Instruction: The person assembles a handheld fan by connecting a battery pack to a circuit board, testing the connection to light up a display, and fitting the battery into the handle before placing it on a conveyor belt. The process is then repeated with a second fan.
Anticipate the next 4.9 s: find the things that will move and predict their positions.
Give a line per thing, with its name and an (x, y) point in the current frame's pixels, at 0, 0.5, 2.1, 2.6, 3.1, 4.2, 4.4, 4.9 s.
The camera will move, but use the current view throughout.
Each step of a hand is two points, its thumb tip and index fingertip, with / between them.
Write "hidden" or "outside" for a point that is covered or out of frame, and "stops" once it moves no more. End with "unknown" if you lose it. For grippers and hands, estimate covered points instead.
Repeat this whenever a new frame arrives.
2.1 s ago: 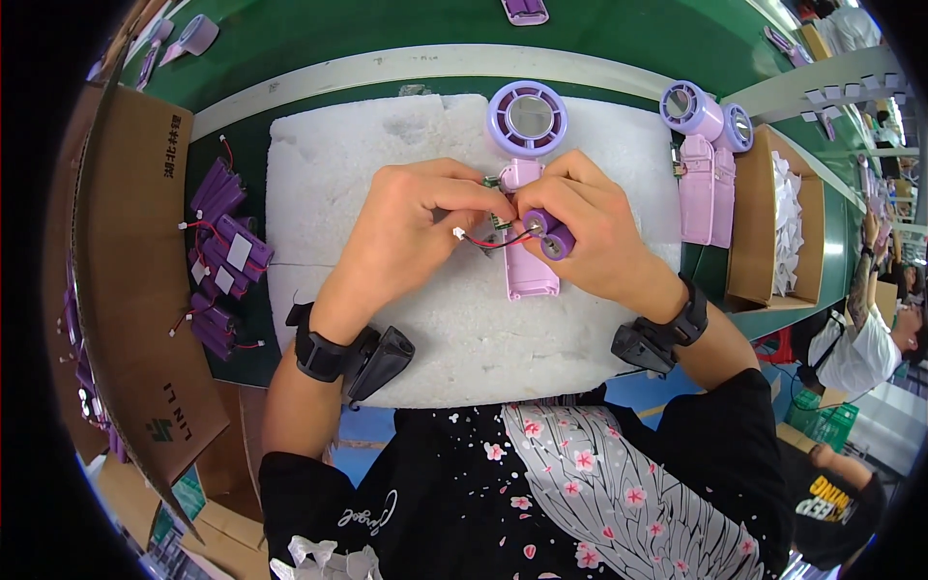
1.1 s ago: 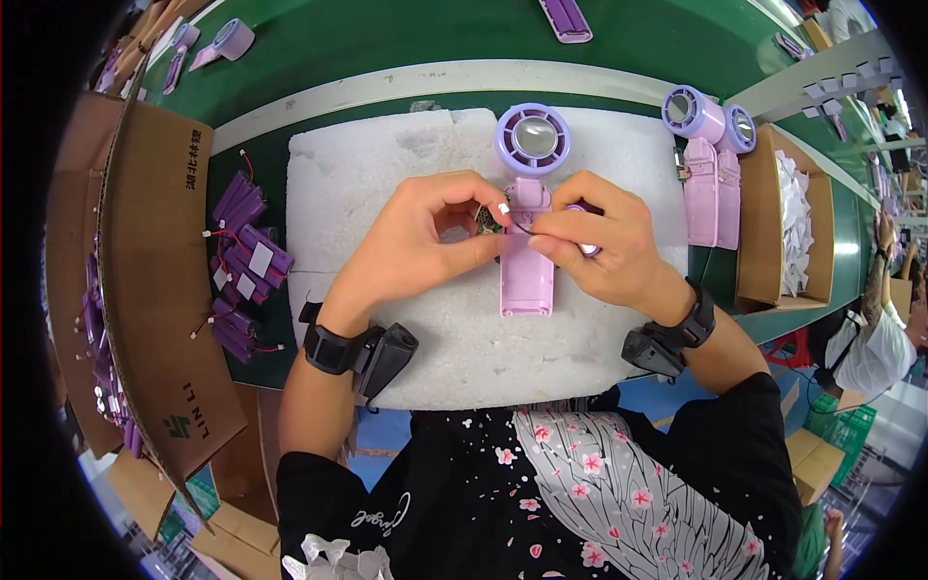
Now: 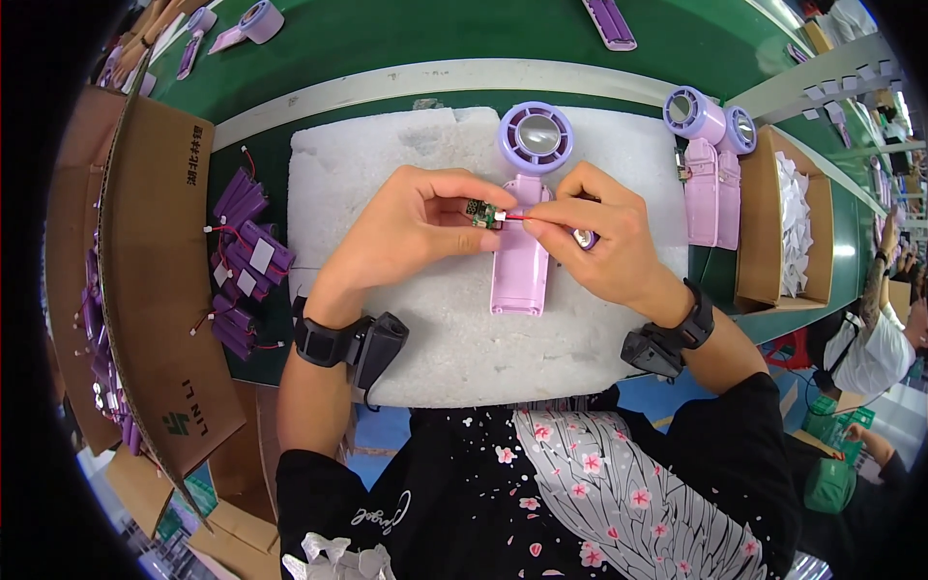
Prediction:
purple handheld fan: (528, 197) (529, 195) (539, 182) (542, 181) (539, 182) (533, 195) stops
purple battery pack: (584, 235) (575, 236) (574, 219) (579, 213) (576, 215) (583, 224) (583, 225) (580, 215)
small green circuit board: (484, 215) (487, 206) (532, 199) (537, 197) (537, 198) (534, 211) (535, 212) (528, 219)
left hand: (495, 234)/(513, 206) (486, 239)/(504, 197) (503, 221)/(520, 188) (502, 215)/(519, 186) (506, 217)/(522, 189) (509, 233)/(531, 190) (508, 228)/(532, 191) (502, 218)/(538, 198)
right hand: (532, 229)/(529, 215) (527, 236)/(527, 222) (534, 219)/(540, 180) (537, 214)/(547, 172) (534, 212)/(544, 178) (541, 218)/(555, 200) (540, 220)/(552, 200) (544, 218)/(559, 193)

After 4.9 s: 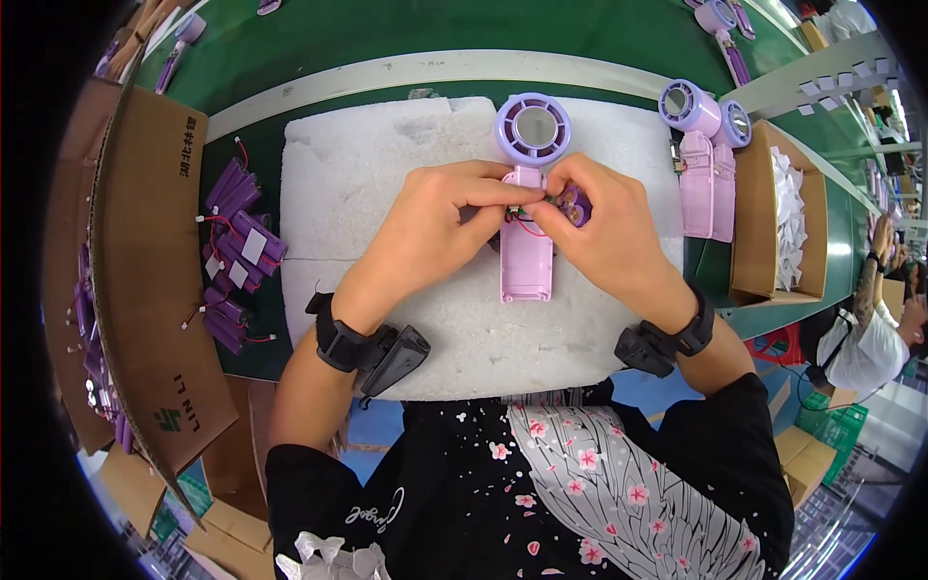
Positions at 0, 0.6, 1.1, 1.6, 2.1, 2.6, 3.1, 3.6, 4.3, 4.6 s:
purple handheld fan: (528, 186) (504, 171) (488, 175) (491, 169) (497, 164) (509, 167) (508, 165) (510, 169) stops
purple battery pack: (574, 206) (579, 202) (556, 204) (557, 201) (555, 197) (572, 197) (570, 199) (571, 264) (558, 258) (530, 255)
small green circuit board: (522, 210) (503, 187) (485, 195) (487, 188) (493, 183) (504, 182) (506, 183) (508, 188) (523, 188) (525, 188)
white adhesive backing paper: hidden (581, 202) (561, 202) (560, 200) (562, 186) (696, 156) hidden hidden hidden hidden
left hand: (495, 208)/(532, 189) (482, 207)/(512, 173) (467, 214)/(493, 179) (471, 206)/(494, 173) (478, 198)/(500, 168) (487, 200)/(511, 169) (489, 200)/(514, 167) (499, 209)/(519, 168) (505, 205)/(525, 171) (505, 205)/(530, 171)
right hand: (538, 209)/(553, 184) (578, 215)/(569, 191) (564, 230)/(568, 218) (565, 224)/(572, 213) (568, 218)/(570, 205) (721, 178)/(723, 165) (574, 225)/(559, 171) (592, 302)/(529, 191) (577, 311)/(542, 206) (550, 300)/(533, 219)

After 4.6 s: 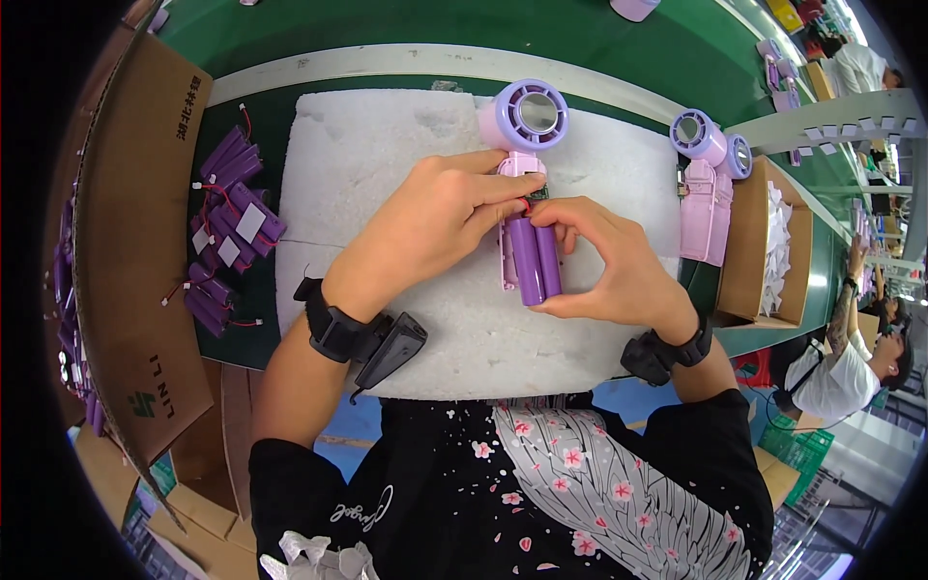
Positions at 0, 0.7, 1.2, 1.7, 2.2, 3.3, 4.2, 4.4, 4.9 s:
purple handheld fan: (523, 174) (532, 168) (520, 174) (529, 187) (496, 220) outside stops
purple battery pack: (534, 260) (529, 249) (528, 244) (526, 246) (509, 269) outside stops
purple handheld fan: (631, 7) (631, 7) (631, 7) (631, 7) (631, 7) (601, 17) (529, 206) (533, 217) (545, 197)
purple battery pack: hidden hidden hidden (256, 224) (256, 224) (256, 224) (289, 211) (279, 225) (621, 247)
white adhesive backing paper: hidden hidden hidden (251, 229) (251, 229) (251, 229) (285, 215) (273, 240) hidden
left hand: (510, 207)/(539, 177) (510, 205)/(541, 175) (511, 203)/(543, 174) (512, 246)/(537, 179) (521, 238)/(538, 177) (519, 132)/(514, 98) (559, 187)/(560, 152) (566, 216)/(568, 187) (539, 233)/(538, 196)
right hand: (545, 305)/(536, 224) (531, 299)/(534, 235) (533, 292)/(545, 252) (521, 286)/(539, 220) (524, 286)/(525, 211) (625, 38)/(621, 27) (287, 181)/(284, 162) (296, 164)/(305, 163) (632, 132)/(599, 164)

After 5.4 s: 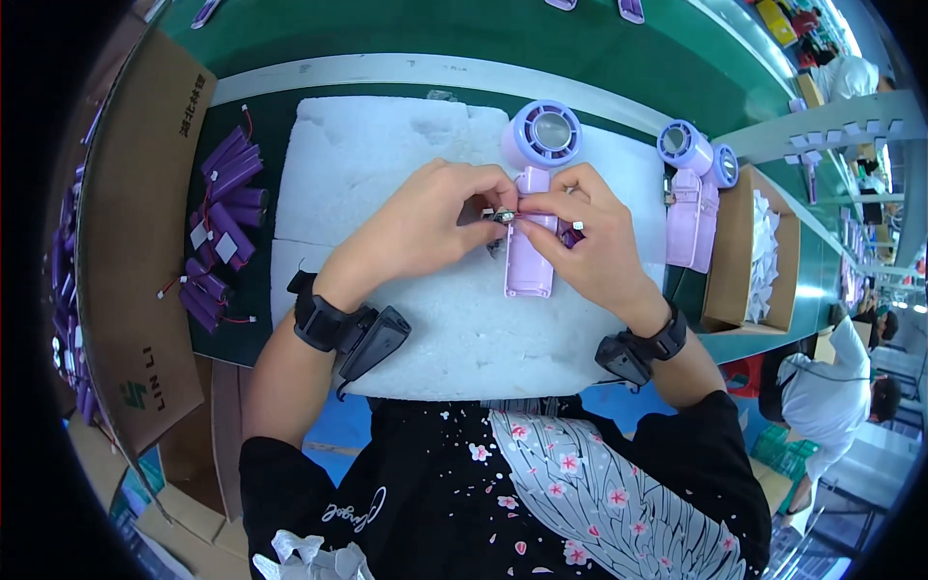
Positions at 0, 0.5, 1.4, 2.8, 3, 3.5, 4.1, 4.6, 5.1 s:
purple handheld fan: (535, 190) (538, 191) (542, 192) (549, 196) (542, 196) (552, 203) stops
purple battery pack: (570, 235) (564, 234) (545, 217) (564, 237) (560, 241) (567, 246) stops
small green circuit board: (500, 216) (499, 216) (498, 208) (486, 206) (481, 195) (494, 207) (500, 203) (516, 202) (527, 201)
left hand: (499, 240)/(504, 214) (491, 237)/(504, 212) (494, 230)/(508, 207) (489, 236)/(507, 200) (482, 225)/(503, 188) (491, 238)/(509, 210) (488, 233)/(506, 194) (491, 228)/(523, 189) (497, 220)/(514, 188)
right hand: (532, 227)/(532, 204) (521, 230)/(522, 210) (536, 222)/(534, 198) (523, 225)/(523, 214) (518, 233)/(519, 222) (528, 243)/(525, 232) (528, 239)/(529, 228) (526, 237)/(525, 222) (527, 225)/(533, 182)

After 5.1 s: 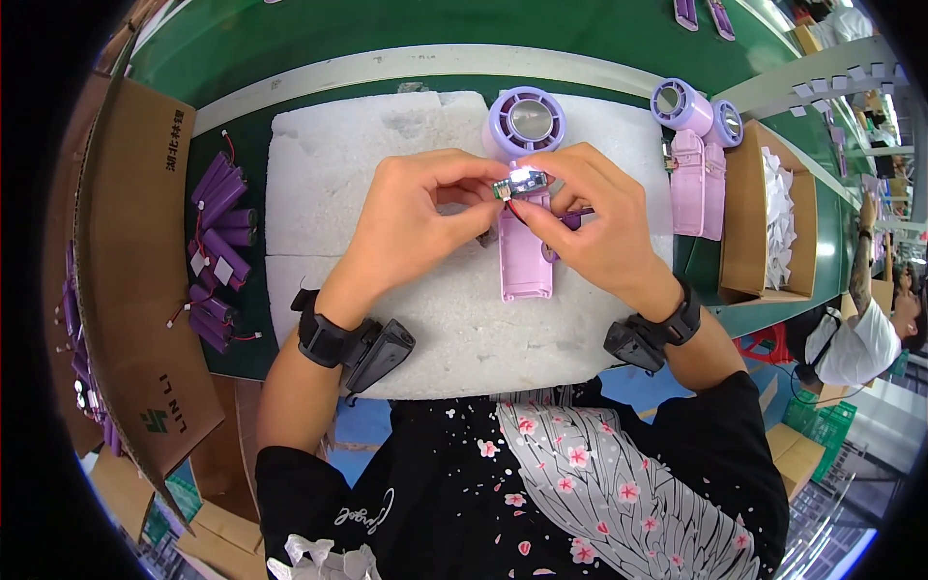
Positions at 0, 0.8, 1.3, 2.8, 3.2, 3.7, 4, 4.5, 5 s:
purple handheld fan: (525, 186) (525, 188) (527, 191) (505, 173) (503, 173) (499, 175) (503, 173) stops
small green circuit board: (519, 184) (527, 197) (527, 207) (503, 186) (501, 189) (496, 191) (500, 191) (506, 184) (508, 184)
left hand: (490, 208)/(505, 173) (483, 213)/(502, 191) (494, 221)/(511, 197) (469, 202)/(504, 177) (477, 209)/(508, 177) (471, 212)/(504, 184) (475, 208)/(507, 181) (480, 202)/(512, 176) (483, 203)/(514, 177)
right hand: (523, 209)/(522, 164) (524, 215)/(525, 172) (537, 214)/(541, 189) (530, 212)/(532, 175) (575, 238)/(574, 219) (570, 245)/(573, 231) (570, 241)/(573, 223) (575, 237)/(581, 233) (582, 231)/(584, 220)

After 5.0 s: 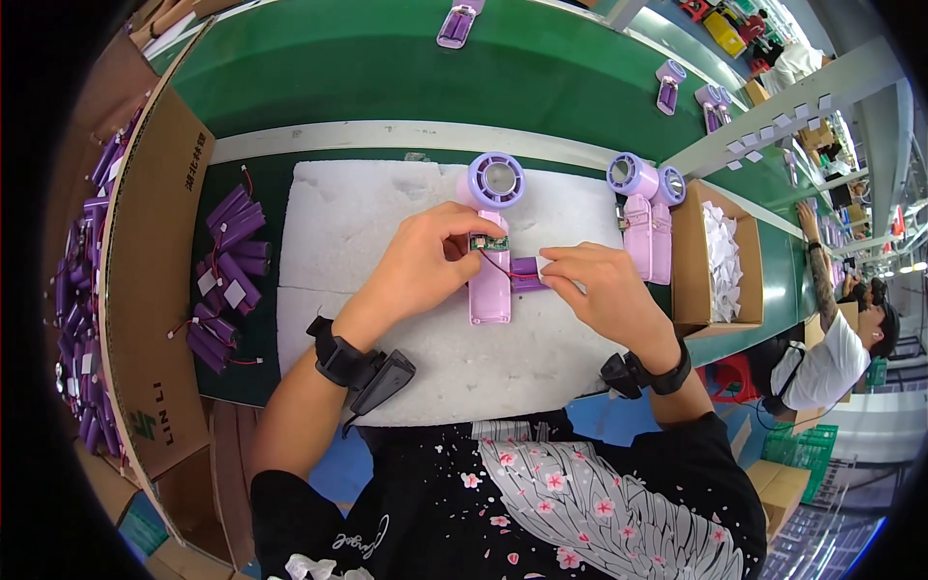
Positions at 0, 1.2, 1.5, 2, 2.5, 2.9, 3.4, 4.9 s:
purple handheld fan: (490, 231) (487, 229) (478, 224) (476, 221) (477, 226) (481, 222) (483, 222) (510, 31)
purple battery pack: (539, 273) (537, 268) (534, 281) (537, 284) (499, 295) (487, 289) (488, 282) (509, 47)
left hand: (467, 258)/(494, 236) (469, 258)/(494, 233) (457, 252)/(483, 223) (463, 258)/(482, 225) (466, 254)/(481, 228) (468, 252)/(484, 228) (471, 259)/(486, 228) (416, 204)/(419, 166)
right hand: (552, 282)/(553, 273) (644, 261)/(650, 231) (519, 302)/(503, 257) (561, 335)/(502, 244) (511, 342)/(491, 250) (494, 332)/(490, 271) (494, 327)/(511, 290) (561, 163)/(584, 123)

